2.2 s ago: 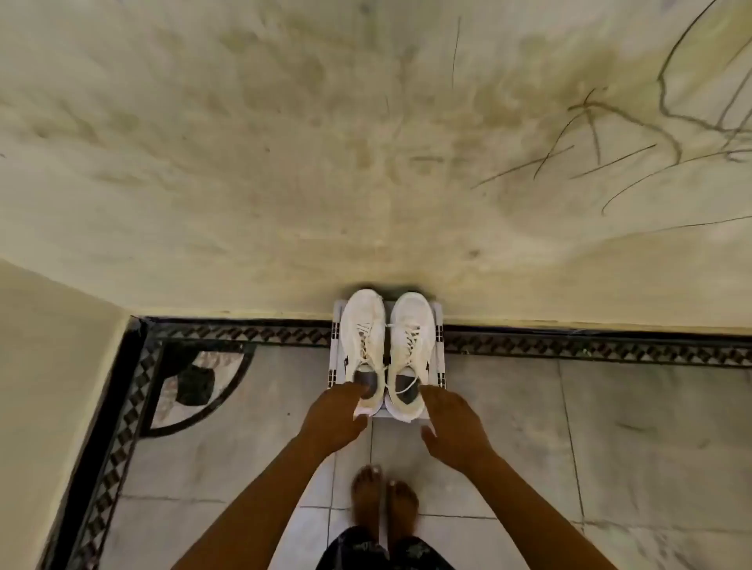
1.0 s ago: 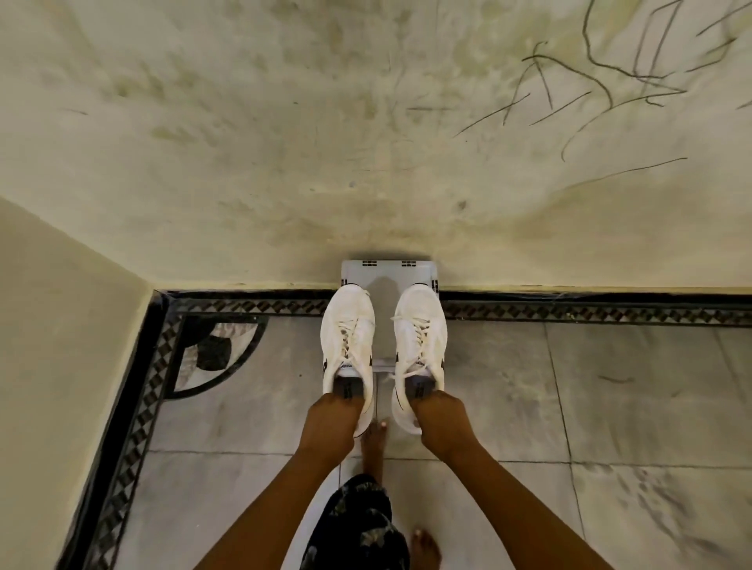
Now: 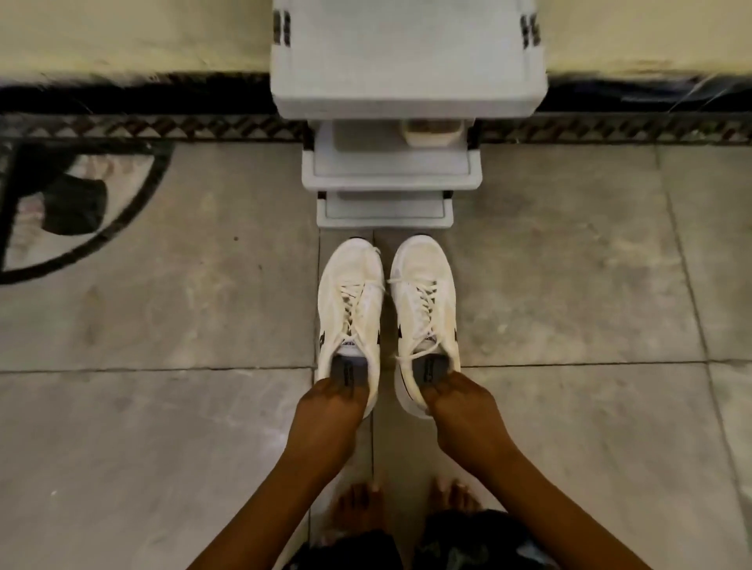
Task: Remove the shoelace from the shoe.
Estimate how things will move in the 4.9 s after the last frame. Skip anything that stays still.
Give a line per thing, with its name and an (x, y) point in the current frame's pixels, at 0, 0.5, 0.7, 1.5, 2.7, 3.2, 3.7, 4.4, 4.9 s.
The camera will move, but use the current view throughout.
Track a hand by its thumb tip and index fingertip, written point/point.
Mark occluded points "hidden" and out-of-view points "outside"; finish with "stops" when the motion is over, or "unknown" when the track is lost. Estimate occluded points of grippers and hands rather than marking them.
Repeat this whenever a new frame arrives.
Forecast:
white sneaker: (350, 320) (350, 338) (348, 349) (349, 373) (347, 358) stops
white sneaker: (424, 319) (411, 339) stops
white shoelace: (351, 308) (347, 327) (346, 334) (342, 344) (340, 342) (348, 336) (348, 337) stops
left hand: (355, 412)/(363, 366) (336, 450)/(351, 420) (347, 411)/(354, 386) (328, 369)/(331, 352) (312, 393)/(285, 379) (336, 373)/(334, 370) (348, 362)/(349, 351) (353, 357)/(353, 358) (327, 387)/(335, 378)
right hand: (441, 424)/(427, 393) (418, 407)/(409, 391) (414, 406)/(407, 384) (381, 396)/(371, 359) (353, 371)/(362, 343) (352, 373)/(360, 341) (350, 372)/(355, 331) stops

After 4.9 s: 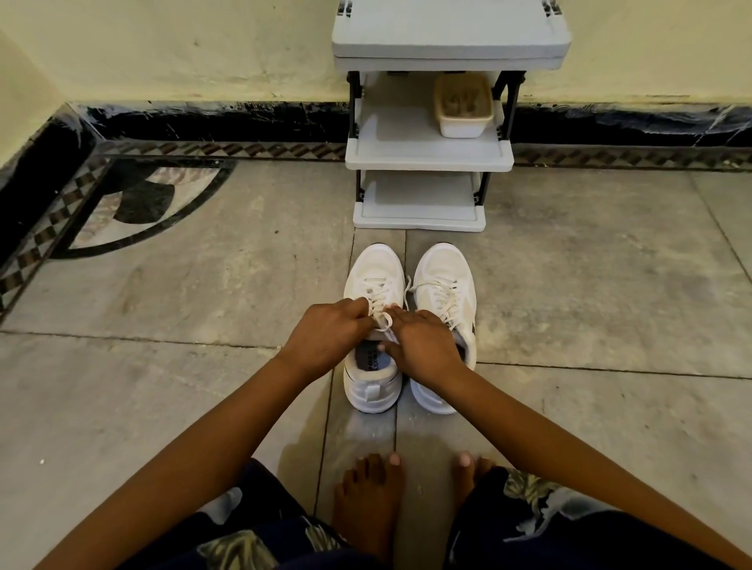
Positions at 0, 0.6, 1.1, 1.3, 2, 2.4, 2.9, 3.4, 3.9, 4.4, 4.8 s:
left hand: (351, 350)/(360, 338) (375, 311)/(375, 301) (376, 276)/(374, 278) (368, 323)/(373, 306) (376, 314)/(375, 312) (359, 338)/(350, 317) (357, 329)/(353, 318) (365, 328)/(362, 327) (366, 323)/(356, 299) (350, 322)/(347, 318) (359, 330)/(350, 327)
right hand: (376, 336)/(381, 298) (374, 338)/(382, 307) (373, 337)/(378, 305) (374, 338)/(381, 307) (374, 335)/(383, 309) (373, 333)/(384, 312) (372, 335)/(383, 310) (374, 333)/(385, 312) (378, 331)/(387, 312) (388, 324)/(377, 299) (369, 325)/(355, 312)

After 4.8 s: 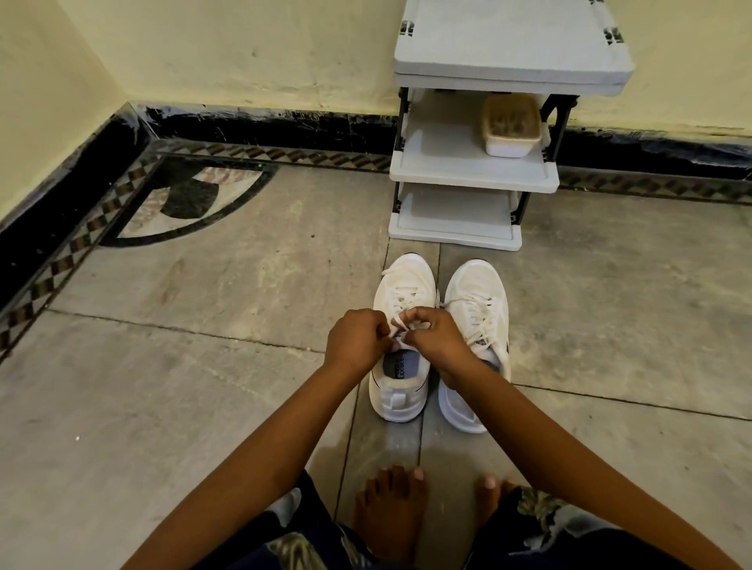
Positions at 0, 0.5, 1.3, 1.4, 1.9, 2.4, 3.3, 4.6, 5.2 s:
left hand: (393, 339)/(383, 335) (398, 339)/(386, 336) (394, 334)/(385, 334) (394, 333)/(386, 331) (397, 337)/(386, 337) (396, 336)/(390, 332) (399, 336)/(392, 334) (382, 328)/(376, 319) (375, 345)/(384, 334)
right hand: (403, 335)/(390, 321) (394, 308)/(394, 310) (392, 297)/(389, 299) (405, 303)/(400, 293) (389, 293)/(390, 295) (407, 329)/(402, 317) (420, 330)/(418, 308) (414, 336)/(416, 311) (400, 347)/(415, 305)

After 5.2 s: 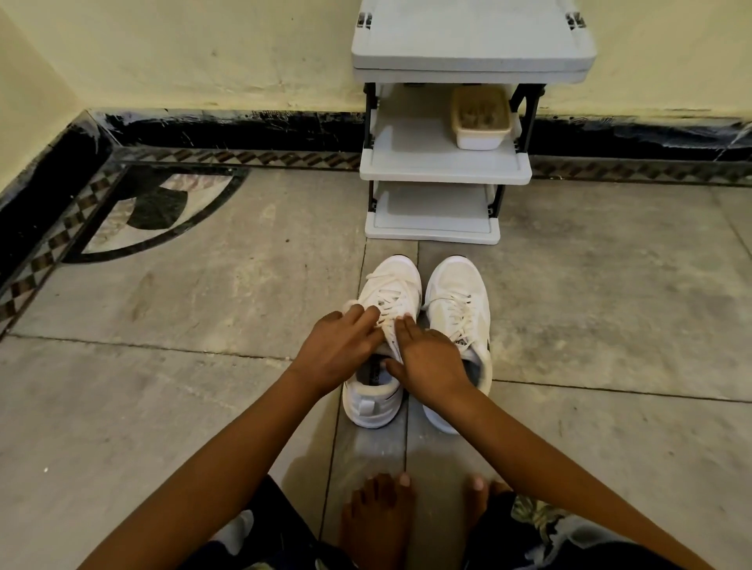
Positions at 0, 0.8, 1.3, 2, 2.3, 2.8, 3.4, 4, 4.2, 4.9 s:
left hand: (354, 351)/(362, 339) (379, 317)/(380, 308) (381, 321)/(380, 330) (392, 312)/(389, 321) (370, 330)/(374, 322) (372, 310)/(379, 309) (388, 290)/(386, 289) (380, 280)/(378, 285) (375, 311)/(375, 287) (379, 324)/(375, 322)

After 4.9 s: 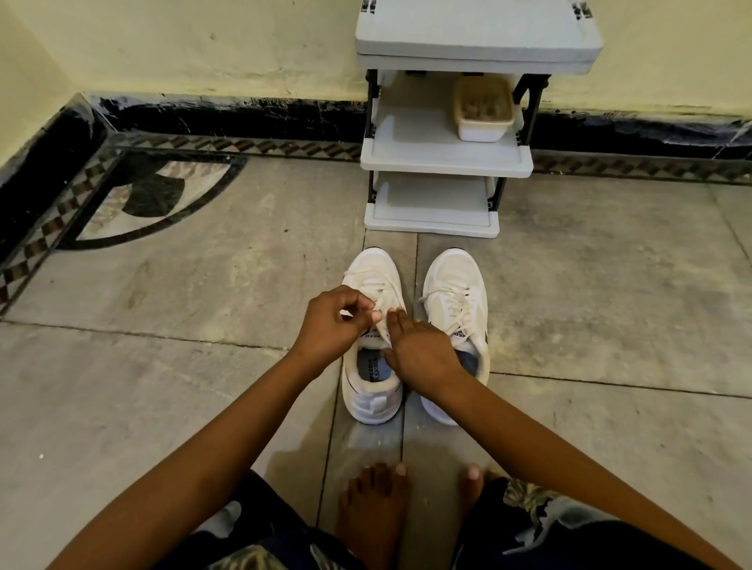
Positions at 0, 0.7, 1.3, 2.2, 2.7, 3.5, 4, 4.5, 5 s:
left hand: (379, 314)/(374, 312) (357, 325)/(359, 310) (370, 334)/(366, 320) (383, 339)/(375, 330) (371, 330)/(366, 324) (350, 325)/(346, 325) (357, 331)/(346, 337) (365, 336)/(350, 338) (363, 332)/(350, 332)
right hand: (379, 343)/(387, 300) (377, 342)/(387, 299) (377, 341)/(388, 300) (379, 339)/(389, 301) (377, 342)/(387, 301) (396, 320)/(401, 299) (379, 320)/(361, 313) (373, 315)/(374, 306) (380, 328)/(374, 306)

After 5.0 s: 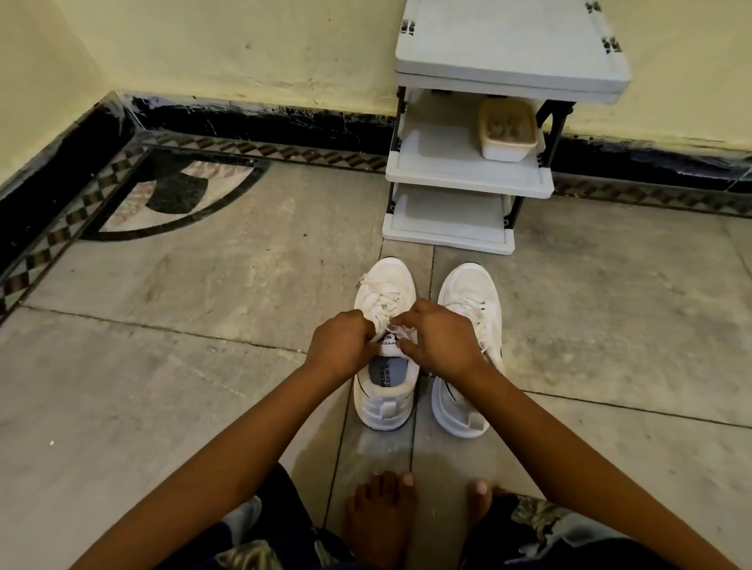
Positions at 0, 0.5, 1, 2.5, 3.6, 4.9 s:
left hand: (380, 339)/(366, 339) (383, 341)/(369, 337) (386, 340)/(370, 338) (391, 345)/(383, 335) (369, 333)/(388, 310) (386, 329)/(391, 316)
right hand: (398, 336)/(392, 315) (381, 309)/(383, 306) (372, 302)/(377, 303) (385, 325)/(388, 325) (401, 346)/(402, 308) (387, 352)/(404, 307)

